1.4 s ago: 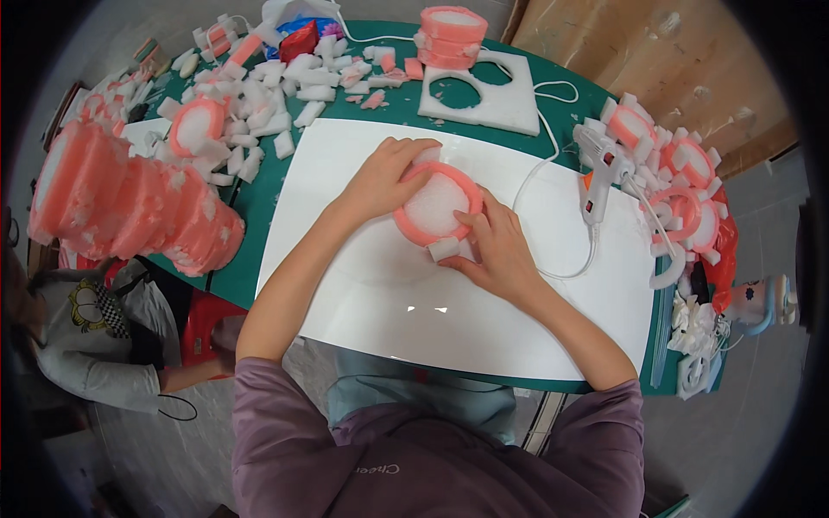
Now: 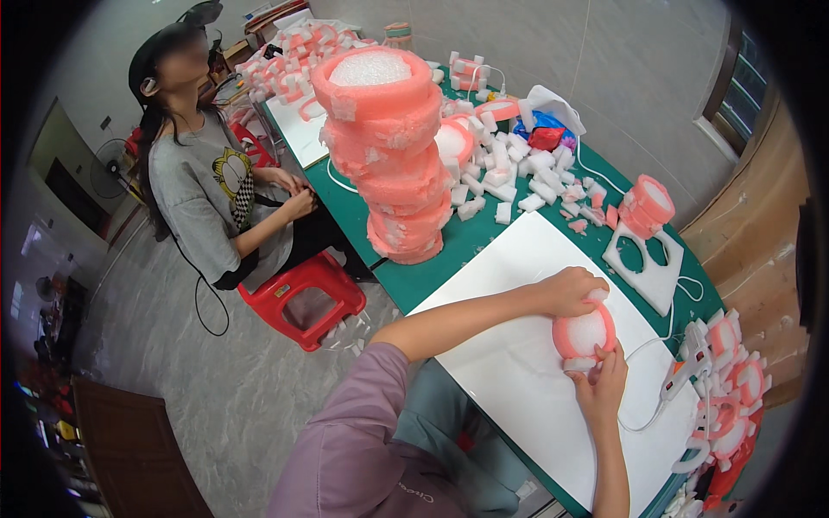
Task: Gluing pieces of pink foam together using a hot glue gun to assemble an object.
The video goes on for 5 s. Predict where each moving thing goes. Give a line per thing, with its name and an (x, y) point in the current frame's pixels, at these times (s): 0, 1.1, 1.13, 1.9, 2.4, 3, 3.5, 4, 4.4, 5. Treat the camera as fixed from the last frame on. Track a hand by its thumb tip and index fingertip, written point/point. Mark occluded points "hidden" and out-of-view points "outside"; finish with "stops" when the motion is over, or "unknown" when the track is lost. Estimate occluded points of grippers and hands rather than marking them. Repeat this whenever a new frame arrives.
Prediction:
left hand: (591, 308)/(604, 292) (588, 311)/(596, 288) (589, 310)/(597, 287) (588, 312)/(596, 288) (587, 313)/(594, 290) (585, 313)/(593, 289) (587, 315)/(597, 293) (588, 311)/(594, 289) (591, 302)/(595, 277) (586, 299)/(583, 280)

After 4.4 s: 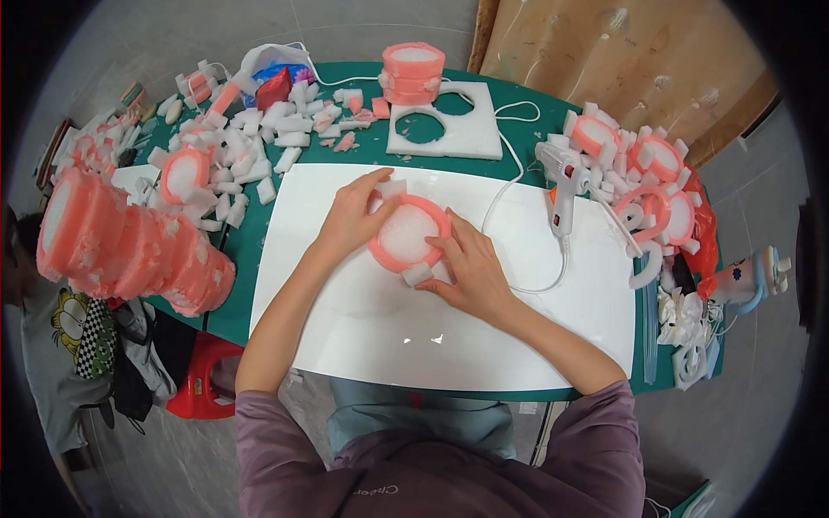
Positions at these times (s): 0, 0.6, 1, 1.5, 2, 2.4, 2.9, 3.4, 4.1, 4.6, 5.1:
pink foam ring with white center and white tabs: (409, 234) (415, 216) (416, 202) (390, 161) (401, 163) (406, 170) (407, 183) (405, 182) (399, 178) (395, 175) (394, 173)
white hot glue gun: (562, 179) (562, 179) (562, 179) (562, 179) (565, 174) (576, 176) (514, 214) (510, 217) (509, 216) (506, 218) (502, 220)
left hand: (399, 205)/(390, 178) (396, 204)/(383, 188) (400, 214)/(399, 191) (389, 180)/(388, 168) (398, 186)/(395, 168) (403, 192)/(395, 174) (407, 203)/(396, 184) (405, 201)/(391, 187) (401, 197)/(389, 186) (398, 194)/(386, 178) (396, 192)/(383, 178)
right hand: (421, 288)/(431, 240) (429, 272)/(442, 214) (452, 254)/(457, 204) (509, 217)/(518, 206) (560, 195)/(572, 193) (556, 191)/(560, 188) (497, 239)/(495, 222) (491, 244)/(490, 240) (491, 246)/(492, 244) (489, 249)/(486, 239) (489, 250)/(485, 238)

